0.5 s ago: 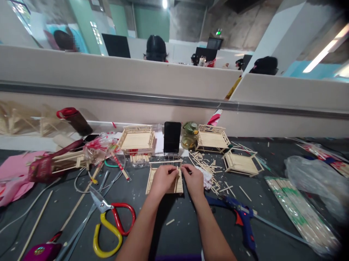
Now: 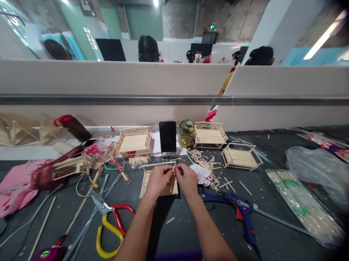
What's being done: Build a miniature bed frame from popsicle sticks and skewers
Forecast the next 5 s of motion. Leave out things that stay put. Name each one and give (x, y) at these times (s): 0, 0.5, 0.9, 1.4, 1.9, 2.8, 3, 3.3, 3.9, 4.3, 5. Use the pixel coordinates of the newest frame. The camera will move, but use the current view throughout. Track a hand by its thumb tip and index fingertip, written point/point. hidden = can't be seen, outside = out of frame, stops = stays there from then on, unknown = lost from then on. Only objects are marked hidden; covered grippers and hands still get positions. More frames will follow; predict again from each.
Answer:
long wooden skewer piece: (173, 180) (175, 179) (177, 178) (176, 178) (177, 179) (176, 183) (171, 193) (161, 213) (155, 238) (155, 244) (160, 231)
short wooden skewer piece: (176, 167) (177, 167) (177, 166) (177, 166) (177, 167) (177, 170) (175, 177) (171, 196) (170, 217) (170, 220) (180, 210)
left hand: (175, 169)/(177, 173) (178, 170)/(179, 170) (179, 169)/(178, 173) (179, 168)/(177, 171) (179, 168)/(177, 172) (181, 174)/(178, 173) (176, 181)/(175, 178) (168, 198)/(171, 194) (166, 222)/(170, 215) (166, 227)/(171, 217) (168, 218)/(171, 221)
right hand: (178, 168)/(175, 169) (179, 170)/(175, 170) (179, 170)/(175, 170) (179, 169)/(175, 170) (179, 168)/(175, 170) (177, 172)/(175, 172) (179, 178)/(174, 177) (177, 198)/(170, 197) (177, 221)/(169, 217) (177, 224)/(168, 221) (181, 213)/(179, 212)

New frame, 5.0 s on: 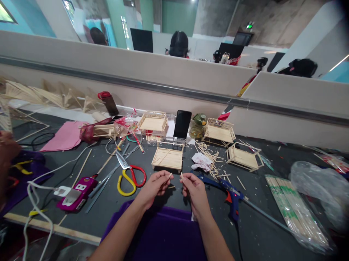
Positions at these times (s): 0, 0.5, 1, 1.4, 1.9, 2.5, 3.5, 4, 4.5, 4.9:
blue hot glue gun: (233, 194) (233, 194) (233, 194) (233, 194) (233, 194) hidden (210, 184) (215, 187) (209, 190) (209, 192)
long wooden skewer piece: (165, 183) (165, 187) (160, 188) (165, 192) (164, 192) (165, 194) hidden hidden (168, 183) (168, 183)
short wooden skewer piece: (182, 176) (177, 183) (179, 187) (179, 187) (179, 187) (179, 187) (180, 188) (180, 184) (178, 180) (179, 181)
left hand: (173, 175)/(174, 180) (173, 180)/(174, 186) (167, 179)/(168, 179) (172, 183)/(171, 182) (169, 182)/(170, 181) (173, 181)/(170, 187) (184, 188)/(179, 188) (179, 184)/(180, 189) (179, 180)/(178, 182) (180, 180)/(181, 183)
right hand: (182, 178)/(180, 178) (178, 187)/(174, 183) (201, 197)/(204, 207) (204, 196)/(203, 197) (208, 197)/(212, 202) unknown

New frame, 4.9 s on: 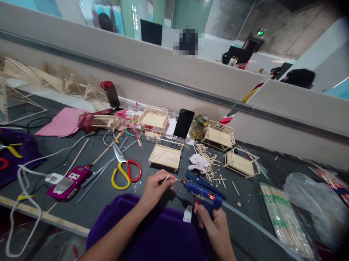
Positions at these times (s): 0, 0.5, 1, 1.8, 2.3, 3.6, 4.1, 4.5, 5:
blue hot glue gun: (204, 194) (205, 195) (206, 197) (214, 175) (213, 176) (217, 180) stops
long wooden skewer piece: (164, 181) (163, 182) (164, 182) (167, 180) (169, 179) (167, 178) (170, 181) (171, 190) (172, 191)
short wooden skewer piece: (176, 180) (176, 180) (177, 181) (180, 178) (181, 177) (186, 177) (183, 177) stops
left hand: (176, 179)/(177, 182) (176, 180)/(177, 182) (177, 180)/(178, 182) (180, 179)/(180, 179) (183, 179)/(181, 177) (174, 176)/(173, 181) (173, 178)/(170, 181) (178, 182)/(175, 183) (178, 182)/(176, 183)
right hand: (199, 205)/(195, 210) (199, 205)/(196, 211) (200, 207)/(196, 211) (216, 176)/(211, 179) (208, 183)/(217, 178) (190, 180)/(187, 182) (187, 180)/(184, 181) stops

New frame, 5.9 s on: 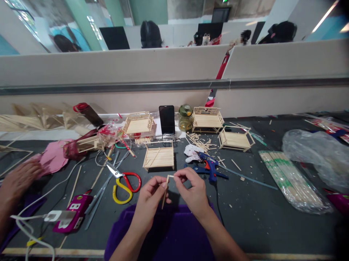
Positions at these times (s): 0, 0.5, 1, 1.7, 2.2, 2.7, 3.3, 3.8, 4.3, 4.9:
long wooden skewer piece: (165, 192) (165, 192) (165, 192) (165, 192) (165, 191) (165, 190) (163, 190) (160, 188) (159, 185) (152, 189)
short wooden skewer piece: (171, 176) (172, 176) (171, 176) (171, 176) (172, 179) (171, 180) (171, 177) (164, 172) (161, 168) (154, 172)
left hand: (169, 183)/(170, 183) (169, 183)/(169, 184) (168, 183)/(169, 184) (169, 183)/(169, 184) (167, 185)/(169, 186) (167, 186)/(168, 186) (166, 184)/(167, 184) (161, 179)/(161, 179) (160, 185)/(160, 182) (154, 190)/(156, 189)
right hand: (177, 177)/(175, 180) (177, 178)/(175, 180) (178, 177)/(175, 180) (178, 177)/(175, 180) (178, 182)/(176, 182) (178, 183)/(175, 184) (179, 182)/(176, 177) (175, 186)/(172, 189) (162, 195)/(162, 203) (162, 175)/(161, 167)

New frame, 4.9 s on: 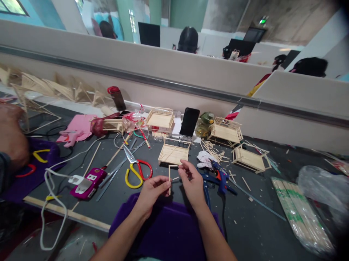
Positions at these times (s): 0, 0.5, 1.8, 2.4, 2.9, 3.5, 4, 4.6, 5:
blue hot glue gun: (221, 176) (221, 176) (221, 176) (221, 176) (221, 175) (226, 171) (228, 174) (219, 174) (219, 173)
long wooden skewer piece: (170, 181) (171, 183) (170, 179) (181, 176) (185, 176) (182, 176) (181, 176) (186, 182) (190, 186)
short wooden skewer piece: (174, 166) (176, 168) (172, 165) (183, 164) hidden hidden hidden (190, 167) (197, 173)
short wooden skewer piece: (176, 178) (176, 178) (177, 183) (187, 182) (190, 181) (186, 179) (183, 180) (185, 185) (190, 193)
left hand: (173, 182)/(172, 182) (175, 185)/(174, 185) (174, 179)/(172, 181) (186, 179)/(183, 180) (189, 178)/(187, 179) (187, 177)/(185, 178) (185, 178)/(183, 177) (188, 187)/(188, 183) (192, 189)/(193, 186)
right hand: (181, 170)/(180, 163) (181, 170)/(178, 169) (181, 184)/(176, 186) (215, 181)/(214, 181) (223, 181)/(225, 179) (230, 182)/(227, 180) (223, 184)/(220, 179) (205, 175)/(204, 177) (203, 175)/(203, 175)

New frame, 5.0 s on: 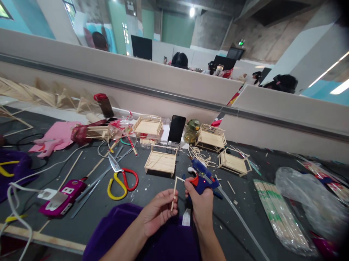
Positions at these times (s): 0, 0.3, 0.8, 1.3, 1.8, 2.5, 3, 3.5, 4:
blue hot glue gun: (203, 178) (203, 177) (203, 177) (203, 177) (202, 176) (202, 177) (198, 180) (195, 182) (197, 181)
long wooden skewer piece: (174, 194) (174, 195) (173, 194) (173, 194) (172, 194) (172, 194) (168, 184) stops
short wooden skewer piece: (181, 179) (181, 180) (182, 181) (182, 180) (181, 179) (181, 180) (170, 171) hidden hidden
short wooden skewer piece: (174, 200) (175, 200) (177, 201) (176, 201) (176, 199) (176, 200) (173, 187) (174, 188) (178, 187)
left hand: (176, 196)/(177, 193) (177, 196)/(177, 195) (176, 196)/(176, 196) (176, 196)/(176, 196) (175, 195)/(175, 195) (175, 194)/(175, 195) (172, 185)/(171, 185) stops
right hand: (187, 181)/(188, 181) (188, 180)/(188, 181) (188, 181)/(188, 181) (188, 181)/(188, 181) (188, 180)/(188, 181) (187, 180)/(188, 181) (184, 183)/(185, 184) (179, 186)/(180, 185) (184, 184)/(184, 185)

